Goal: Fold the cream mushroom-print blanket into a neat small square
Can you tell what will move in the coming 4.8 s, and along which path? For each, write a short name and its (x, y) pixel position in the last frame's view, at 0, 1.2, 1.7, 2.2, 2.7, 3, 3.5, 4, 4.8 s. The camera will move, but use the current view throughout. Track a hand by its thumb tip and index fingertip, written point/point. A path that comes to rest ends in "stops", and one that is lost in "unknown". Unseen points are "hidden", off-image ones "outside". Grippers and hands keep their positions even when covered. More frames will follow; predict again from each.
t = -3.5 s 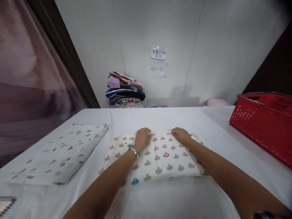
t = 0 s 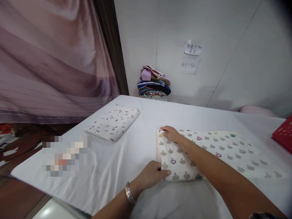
cream mushroom-print blanket: (219, 152) (217, 152) (213, 152) (206, 158) (205, 156) (204, 156) (200, 155) (196, 155) (195, 155)
left hand: (170, 173)/(164, 179) (167, 181)/(159, 190) (165, 170)/(158, 181) (167, 133)/(167, 134) (167, 131)/(165, 132) (166, 131)/(164, 132) (177, 129)/(173, 131) stops
right hand: (164, 134)/(159, 129) (160, 133)/(158, 131) (161, 134)/(160, 132) (188, 132)/(186, 130) (190, 129)/(189, 130) (189, 129)/(189, 130) (190, 129)/(190, 129) (219, 131)/(218, 131) (227, 131)/(230, 133)

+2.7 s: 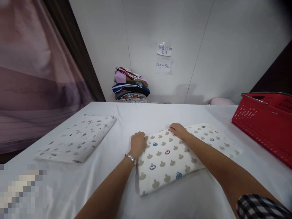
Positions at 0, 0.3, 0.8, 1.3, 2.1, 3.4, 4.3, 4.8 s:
cream mushroom-print blanket: (184, 153) (184, 153) (181, 153) (178, 154) (176, 154) (177, 147) (178, 154) (179, 155)
left hand: (146, 136)/(145, 137) (145, 136)/(144, 137) (156, 131)/(153, 134) (155, 132)/(153, 134) (157, 131)/(154, 134) (184, 168)/(191, 168) (166, 141)/(162, 132) (161, 133)/(161, 133)
right hand: (169, 129)/(169, 130) (169, 129)/(169, 130) (169, 129)/(170, 128) (194, 126)/(194, 126) (201, 124)/(203, 126) (228, 139)/(227, 139) (203, 130)/(204, 126) (206, 128)/(204, 126)

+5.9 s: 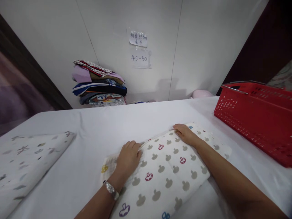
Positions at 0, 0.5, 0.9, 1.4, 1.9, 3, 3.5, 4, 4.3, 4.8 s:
cream mushroom-print blanket: (167, 172) (167, 171) (167, 171) (167, 171) (166, 170) (165, 166) (166, 166) (166, 165) (166, 163) (177, 166)
left hand: (138, 150)/(141, 150) (137, 152)/(141, 151) (137, 152)/(142, 152) (138, 152)/(142, 152) (138, 145)/(138, 148) (136, 145)/(137, 147) (137, 145)/(137, 147) (137, 145)/(137, 147) (131, 148)/(130, 150) (137, 155)/(135, 159)
right hand: (177, 131)/(173, 130) (176, 132)/(172, 129) (176, 132)/(173, 132) (175, 132)/(172, 132) (173, 130)/(171, 131) (174, 137)/(172, 127) (186, 128)/(187, 122) (206, 136)/(208, 130) (216, 145)/(221, 139) unknown

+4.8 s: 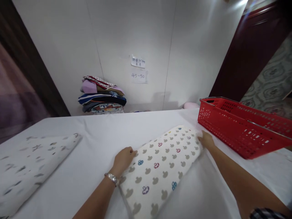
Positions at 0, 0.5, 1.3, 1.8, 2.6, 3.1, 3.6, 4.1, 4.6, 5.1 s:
cream mushroom-print blanket: (167, 159) (166, 159) (167, 158) (167, 161) (168, 164) (166, 161) (161, 164) (156, 170) (162, 177) (172, 156)
left hand: (136, 151)/(133, 155) (135, 151)/(132, 156) (136, 150)/(133, 155) (131, 152)/(129, 155) (121, 163)/(119, 157) (117, 160)/(117, 151) (110, 161)/(112, 153) (102, 165)/(107, 155) (95, 171)/(102, 167) (151, 121)/(151, 113)

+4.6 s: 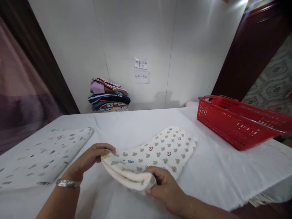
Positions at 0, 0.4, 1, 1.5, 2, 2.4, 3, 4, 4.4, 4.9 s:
cream mushroom-print blanket: (161, 156) (169, 140) (176, 145) (174, 145) (166, 145) (160, 148) (161, 147) (160, 147) (156, 147) (156, 148)
left hand: (110, 151)/(114, 150) (152, 114)/(152, 108) (173, 119)/(171, 120) (163, 124)/(160, 125) (148, 128)/(148, 128) (153, 141)/(150, 133) (153, 146)/(150, 140) (144, 143)/(140, 137) (140, 144)/(137, 140) (161, 150)/(161, 150)
right hand: (147, 194)/(143, 182) (192, 139)/(189, 131) (195, 134)/(198, 131) (193, 134)/(192, 132) (184, 147)/(185, 149) (178, 152)/(178, 144) (175, 132)/(175, 134) (176, 133)/(176, 135) (173, 135)/(174, 137) (179, 149)/(177, 149)

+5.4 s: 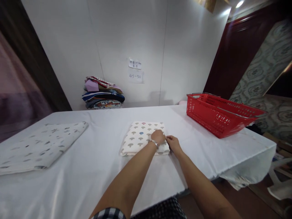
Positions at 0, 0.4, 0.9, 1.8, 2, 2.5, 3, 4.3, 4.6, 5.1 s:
left hand: (164, 136)/(162, 135) (164, 134)/(164, 139) (170, 141)/(166, 139) (174, 150)/(169, 140) (173, 152)/(170, 143) (145, 156)/(153, 145) (127, 151)/(129, 141) (164, 137)/(160, 133) (163, 133)/(159, 131) (160, 130)/(160, 129)
right hand: (165, 138)/(164, 138) (166, 139)/(164, 140) (165, 130)/(164, 131) (160, 124)/(161, 121) (162, 127)/(163, 125) (164, 133)/(166, 128) (160, 155)/(156, 146) (164, 129)/(163, 130) (164, 129)/(163, 129) (163, 129)/(162, 127)

